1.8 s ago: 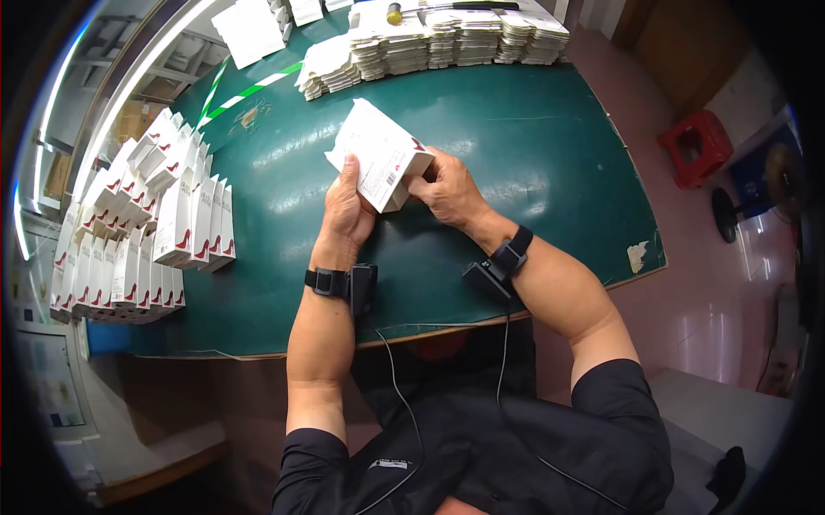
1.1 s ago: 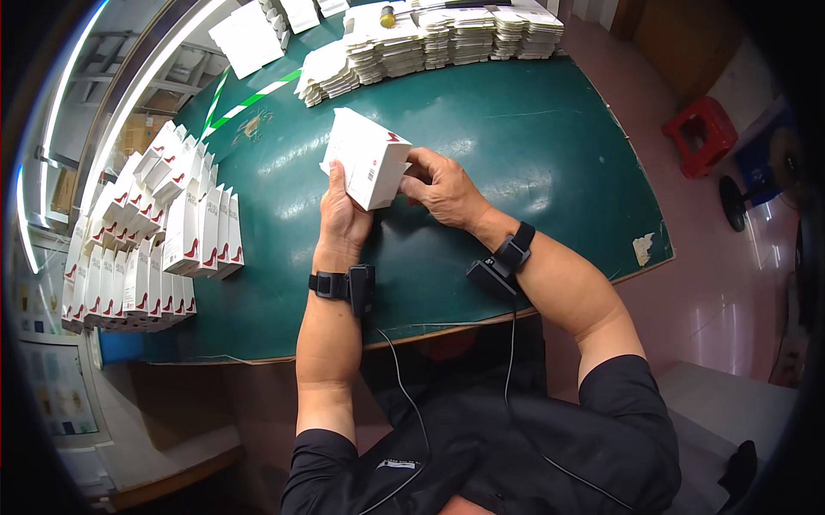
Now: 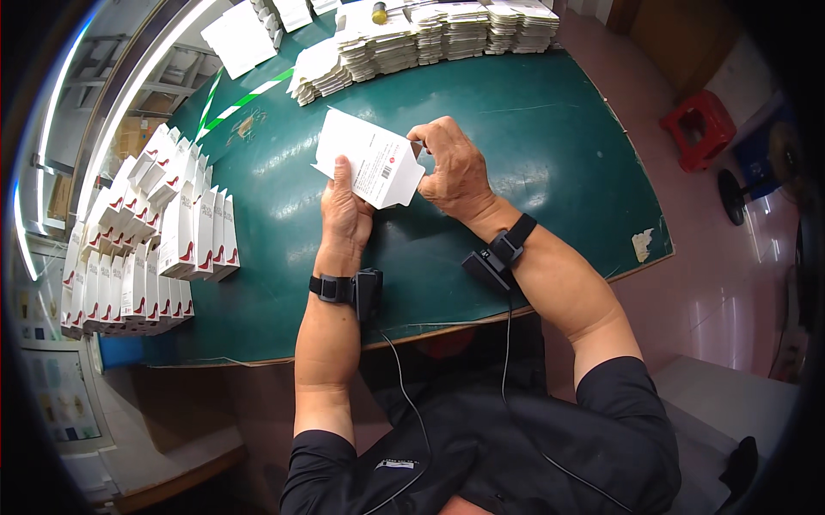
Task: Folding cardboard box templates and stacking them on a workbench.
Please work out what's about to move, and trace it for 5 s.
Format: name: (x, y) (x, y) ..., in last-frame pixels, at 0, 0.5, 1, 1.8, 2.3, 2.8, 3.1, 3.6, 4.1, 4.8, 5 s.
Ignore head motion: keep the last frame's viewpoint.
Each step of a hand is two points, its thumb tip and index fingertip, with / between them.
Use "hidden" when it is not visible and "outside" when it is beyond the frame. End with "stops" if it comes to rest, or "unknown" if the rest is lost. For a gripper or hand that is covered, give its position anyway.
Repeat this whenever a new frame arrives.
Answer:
white carton with red shoe print: (369, 157) (365, 160) (346, 157) (342, 157) (356, 156) (357, 157) (352, 159) (341, 160) (360, 148) (358, 153) (360, 156)
left hand: (336, 155)/(355, 147) (326, 158)/(349, 149) (308, 163)/(338, 145) (305, 167)/(336, 145) (311, 164)/(346, 144) (312, 162)/(342, 145) (310, 164)/(340, 145) (318, 163)/(328, 160) (358, 160)/(351, 159) (361, 162)/(352, 164) (361, 165)/(347, 164)
right hand: (411, 160)/(415, 136) (409, 149)/(410, 137) (388, 193)/(383, 172) (380, 215)/(359, 198) (393, 187)/(379, 170) (396, 183)/(393, 170) (393, 184)/(396, 177) (399, 169)/(402, 156) (409, 156)/(405, 150) (404, 173)/(406, 145) (406, 174)/(409, 144)

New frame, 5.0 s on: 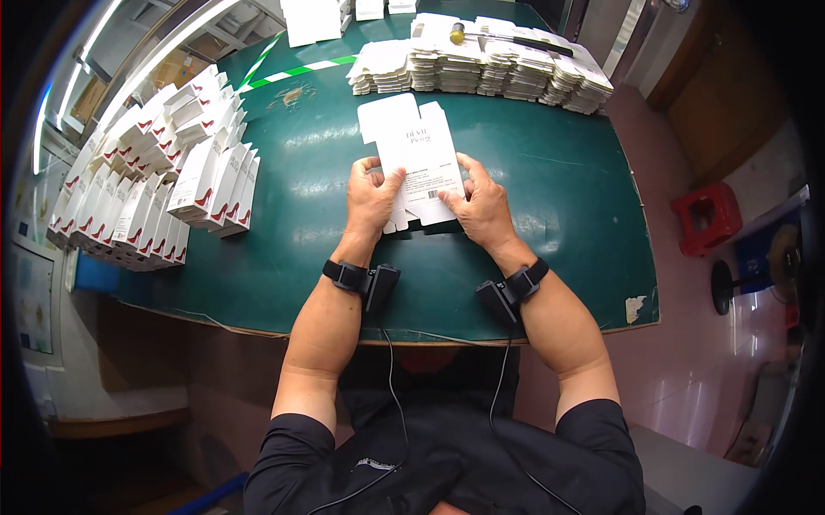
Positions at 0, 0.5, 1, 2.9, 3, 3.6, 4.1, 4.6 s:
white carton with red shoe print: (412, 158) (409, 162) (409, 171) (451, 150) stops
white carton with red shoe print: (196, 179) (196, 179) (196, 179) (393, 136) (405, 143) (401, 149) (402, 151) (392, 148)
left hand: (402, 168)/(386, 162) (395, 175)/(375, 156) (403, 177)/(388, 159) (371, 156)/(404, 149) (387, 162)/(424, 153) (389, 169)/(422, 160) (398, 171)/(426, 164) (382, 163)/(416, 158)
right hand: (442, 189)/(453, 163) (441, 194)/(447, 171) (445, 206)/(443, 192) (438, 194)/(447, 162) (438, 192)/(447, 159) (441, 191)/(441, 168) (448, 186)/(446, 169) (444, 190)/(439, 164)

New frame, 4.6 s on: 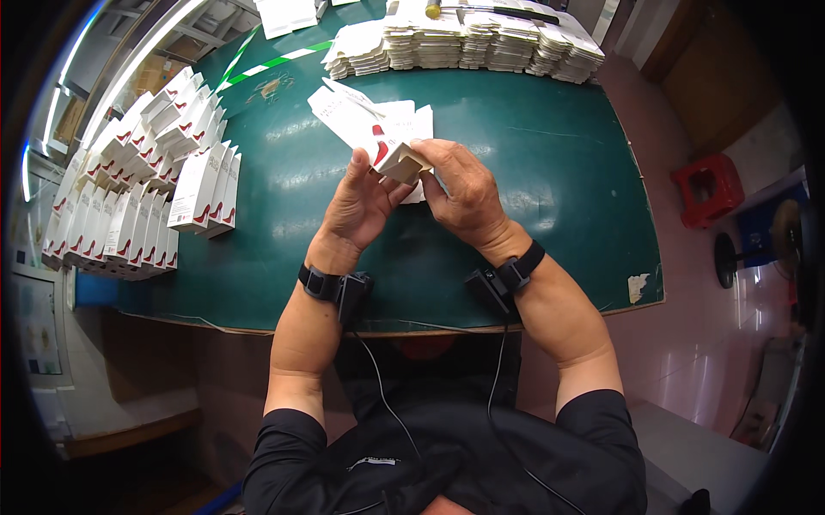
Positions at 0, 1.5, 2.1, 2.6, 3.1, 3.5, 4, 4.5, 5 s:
white carton with red shoe print: (367, 131) (354, 124) (344, 128) (342, 130) (341, 129) (384, 134) (371, 131) (353, 138) (349, 124)
left hand: (355, 149)/(395, 139) (359, 153)/(385, 136) (346, 149)/(373, 133) (331, 147)/(364, 129) (320, 147)/(360, 125) (378, 161)/(399, 135) (359, 154)/(391, 134) (333, 153)/(381, 131) (332, 147)/(349, 126)
right hand: (425, 171)/(416, 144) (407, 182)/(403, 175) (417, 173)/(407, 160) (415, 183)/(407, 173) (419, 174)/(416, 158) (427, 165)/(439, 129) (433, 164)/(428, 150) (417, 174)/(416, 160) (435, 162)/(429, 143)

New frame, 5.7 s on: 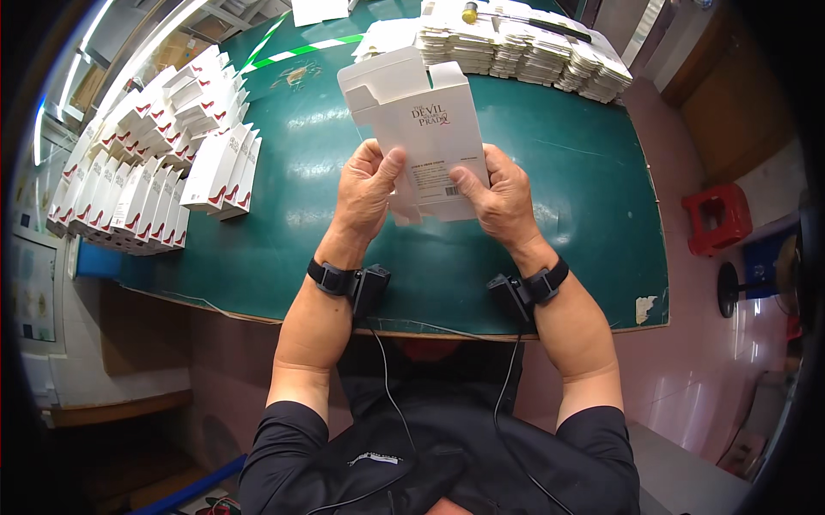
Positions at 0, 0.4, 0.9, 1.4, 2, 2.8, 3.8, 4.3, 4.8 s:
white carton with red shoe print: (419, 139) (434, 123) (422, 137) (426, 148) (424, 149) (450, 116) stops
white carton with red shoe print: (208, 171) (208, 171) (208, 171) (208, 171) (208, 171) (212, 166) (470, 118) (384, 134) (400, 141)
left hand: (396, 151)/(397, 146) (389, 145)/(387, 137) (383, 147)/(379, 139) (398, 162)/(384, 145) (402, 168)/(386, 150) (228, 186)/(192, 176) (451, 193)/(405, 120) (351, 140)/(381, 124) (363, 145)/(399, 131)
right hand: (452, 171)/(455, 151) (477, 145)/(479, 129) (462, 162)/(465, 137) (445, 199)/(444, 170) (444, 208)/(443, 176) (442, 181)/(447, 162) (461, 170)/(462, 135) (448, 190)/(446, 138) (434, 191)/(439, 164)

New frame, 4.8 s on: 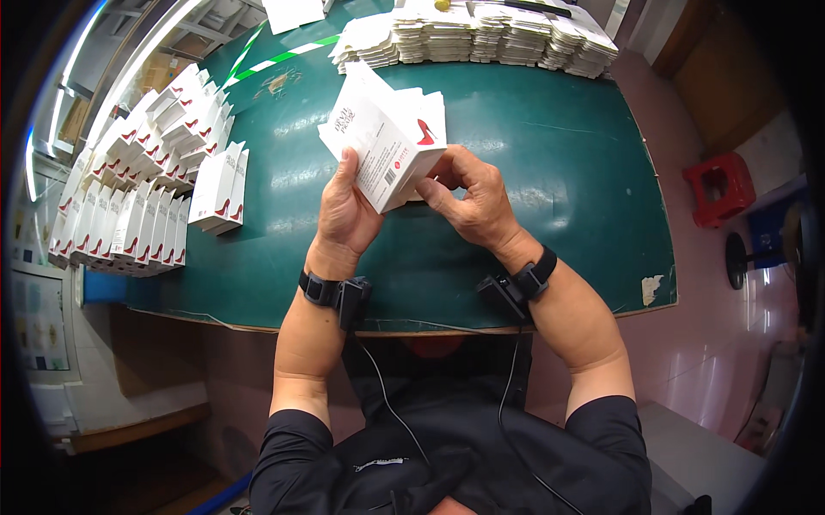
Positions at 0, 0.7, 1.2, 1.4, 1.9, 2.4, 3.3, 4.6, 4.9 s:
white carton with red shoe print: (380, 139) (392, 142) (390, 141) (388, 140) (380, 142) (395, 144) (396, 145) (375, 142) (373, 143)
left hand: (343, 147)/(379, 129) (360, 150)/(394, 135) unknown
right hand: (418, 186)/(422, 158) (431, 166)/(431, 154) (425, 169)/(424, 159) (424, 170)/(422, 160) (418, 183)/(424, 160) (425, 182)/(438, 157) (441, 179)/(432, 158) (417, 183)/(412, 167) (408, 197)/(406, 185)

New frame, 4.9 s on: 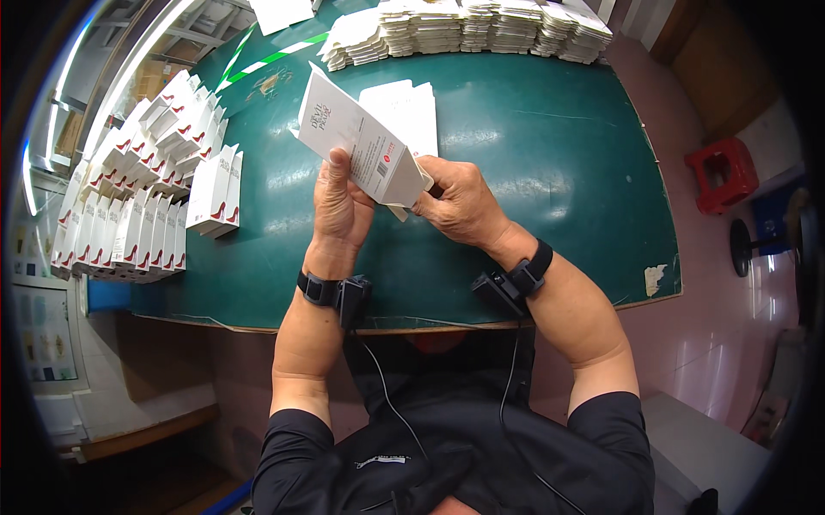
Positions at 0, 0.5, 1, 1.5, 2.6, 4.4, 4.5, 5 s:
white carton with red shoe print: (361, 139) (365, 139) (356, 135) (367, 126) (379, 116) (401, 127) (395, 130) (395, 130)
left hand: (330, 154)/(361, 131) (336, 151)/(359, 134) (326, 142)/(335, 136) (339, 145)/(339, 136) (330, 144)/(325, 137) (359, 150)/(350, 143) (337, 144)/(322, 137) (216, 187)/(193, 193)
right hand: (399, 192)/(397, 180) (401, 199)/(390, 188) (416, 183)/(410, 154) (429, 149)/(424, 133) (434, 140)/(430, 128) (442, 136)/(453, 132) (448, 133)/(457, 135) (438, 143)/(448, 144)

